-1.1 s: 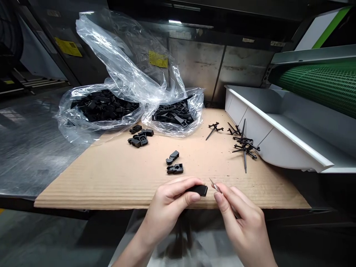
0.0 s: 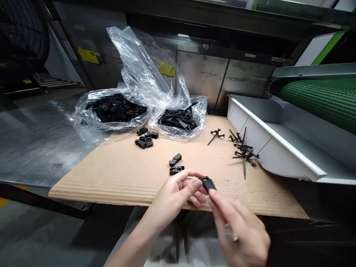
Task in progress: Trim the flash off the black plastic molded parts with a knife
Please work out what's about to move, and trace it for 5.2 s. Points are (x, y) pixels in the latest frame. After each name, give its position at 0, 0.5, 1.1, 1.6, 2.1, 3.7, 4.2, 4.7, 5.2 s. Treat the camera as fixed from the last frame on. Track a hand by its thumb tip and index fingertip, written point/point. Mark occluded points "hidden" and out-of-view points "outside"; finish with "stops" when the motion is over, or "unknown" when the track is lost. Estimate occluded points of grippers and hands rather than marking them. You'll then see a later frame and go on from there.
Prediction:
small metal trimming knife: (230, 231) (222, 208) (226, 211) (216, 196) (221, 207) (225, 202) (228, 199) (213, 197) (213, 197)
black plastic molded clip: (207, 185) (200, 186) (198, 189) (200, 191) (203, 191) hidden hidden hidden hidden
black plastic molded clip: (175, 159) (175, 159) (175, 159) (175, 159) (175, 159) hidden (203, 189) (201, 188) (202, 191)
left hand: (204, 180)/(203, 177) (198, 186)/(204, 181) (191, 185)/(194, 189) (195, 187)/(198, 193) (197, 191)/(202, 193) (185, 151)/(177, 154) (205, 194)/(209, 191) (200, 191)/(206, 187) (204, 192)/(207, 196)
right hand: (211, 207)/(206, 193) (219, 221)/(215, 194) (232, 222)/(224, 212) (227, 206)/(215, 194) (232, 212)/(220, 207) (212, 202)/(209, 205) (227, 207)/(218, 192) (216, 204)/(208, 198) (215, 205)/(206, 197)

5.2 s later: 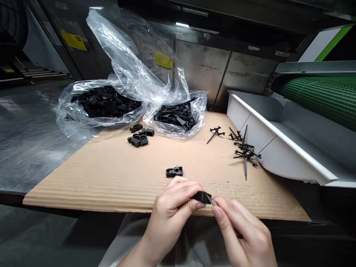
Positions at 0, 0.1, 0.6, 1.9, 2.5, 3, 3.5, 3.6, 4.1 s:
small metal trimming knife: (214, 203) (215, 202) (222, 194) (226, 200) (221, 214) (209, 200) (232, 230) (227, 225) (228, 206)
black plastic molded clip: (203, 197) (203, 197) (204, 200) (201, 204) (191, 206) (191, 207) (203, 211) (199, 202) (205, 198)
left hand: (205, 198)/(208, 203) (205, 198)/(209, 202) (202, 201)/(211, 198) (199, 188)/(211, 206) (191, 184)/(197, 211) (189, 186)/(197, 212) (211, 192)/(203, 188) (215, 198)/(205, 187) (211, 198)/(215, 193)
right hand: (217, 212)/(207, 202) (216, 212)/(207, 203) (226, 201)/(217, 200) (204, 192)/(210, 209) (218, 220)/(207, 210) (214, 213)/(207, 205) (212, 211)/(208, 195) (217, 211)/(208, 196) (233, 221)/(223, 205)

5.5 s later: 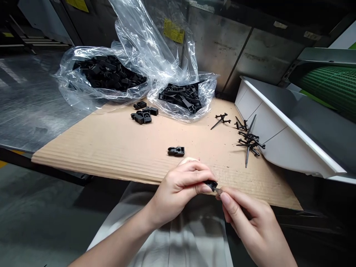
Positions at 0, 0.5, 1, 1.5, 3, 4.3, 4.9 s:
small metal trimming knife: (219, 192) (234, 194) (220, 190) (224, 186) (225, 196) (223, 198) (226, 193)
black plastic molded clip: (211, 185) (210, 183) (210, 182) (212, 185) (215, 191) stops
left hand: (211, 187)/(220, 188) (213, 185)/(218, 183) (214, 185)/(218, 186) (214, 187)/(221, 188) (214, 195)/(224, 195) (214, 192)/(224, 191) (214, 192)/(224, 189)
right hand: (221, 197)/(223, 216) (233, 200)/(221, 194) (225, 198)/(213, 194) (226, 195)/(223, 184) (228, 196)/(229, 218) (225, 204)/(215, 197) (227, 203)/(220, 196)

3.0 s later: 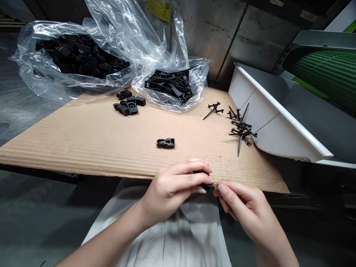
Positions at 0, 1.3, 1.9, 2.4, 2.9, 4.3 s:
left hand: (204, 186)/(214, 186) (204, 184)/(214, 181) (203, 183)/(213, 179) (203, 183)/(212, 179) (204, 184)/(214, 180) (202, 171)/(210, 185)
right hand: (219, 186)/(219, 207) (215, 194)/(205, 188) (218, 192)/(210, 186) (218, 198)/(209, 194) (216, 197)/(207, 191) (220, 192)/(212, 186)

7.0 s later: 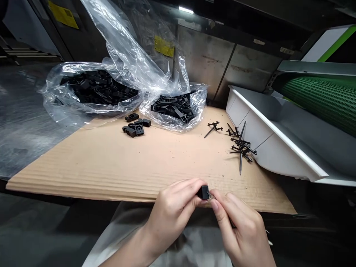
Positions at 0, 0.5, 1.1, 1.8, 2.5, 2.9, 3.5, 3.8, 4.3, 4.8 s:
small metal trimming knife: (211, 197) (229, 196) (213, 200) (217, 197) (227, 208) (226, 200) (222, 192) (216, 202) (214, 202) (219, 209)
black plastic molded clip: (204, 192) (204, 196) (205, 196) (204, 198) (205, 195) (205, 198) (206, 200) (205, 200) (206, 202) (205, 199)
left hand: (199, 194)/(210, 187) (197, 198)/(209, 187) (197, 201)/(208, 191) (201, 199)/(211, 193) (199, 196)/(211, 188) (201, 199)/(211, 193) (202, 200)/(213, 194) (203, 201)/(214, 197) (202, 200)/(213, 197) (203, 200)/(212, 195)
right hand: (216, 206)/(205, 195) (232, 202)/(224, 194) (221, 204)/(214, 201) (222, 199)/(218, 213) (224, 212)/(222, 230) (214, 200)/(211, 202) (219, 197)/(209, 195) (219, 203)/(211, 209) (214, 208)/(209, 220) (222, 217)/(211, 204)

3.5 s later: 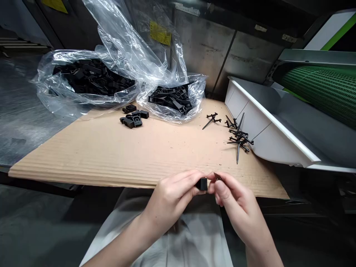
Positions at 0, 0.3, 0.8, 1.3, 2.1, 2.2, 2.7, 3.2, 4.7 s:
small metal trimming knife: (218, 178) (212, 187) (210, 187) (214, 193) (218, 180) (223, 184) (229, 172) (212, 183) (221, 191)
black plastic molded clip: (202, 184) (201, 184) (202, 186) (201, 183) (202, 184) (201, 184) (197, 182) (200, 174) (205, 184)
left hand: (198, 185)/(209, 179) (199, 186)/(210, 183) (199, 185)/(209, 183) (199, 185)/(208, 180) (199, 187)/(208, 184) (200, 189)/(208, 185) (201, 191)/(208, 182) (198, 180)/(207, 172) (202, 187)/(213, 183)
right hand: (215, 182)/(206, 181) (215, 188)/(207, 193) (210, 193)/(205, 203) (218, 201)/(207, 189) (219, 186)/(212, 182) (213, 187)/(210, 180) (222, 173)/(214, 172) (219, 189)/(212, 185) (221, 200)/(210, 187)

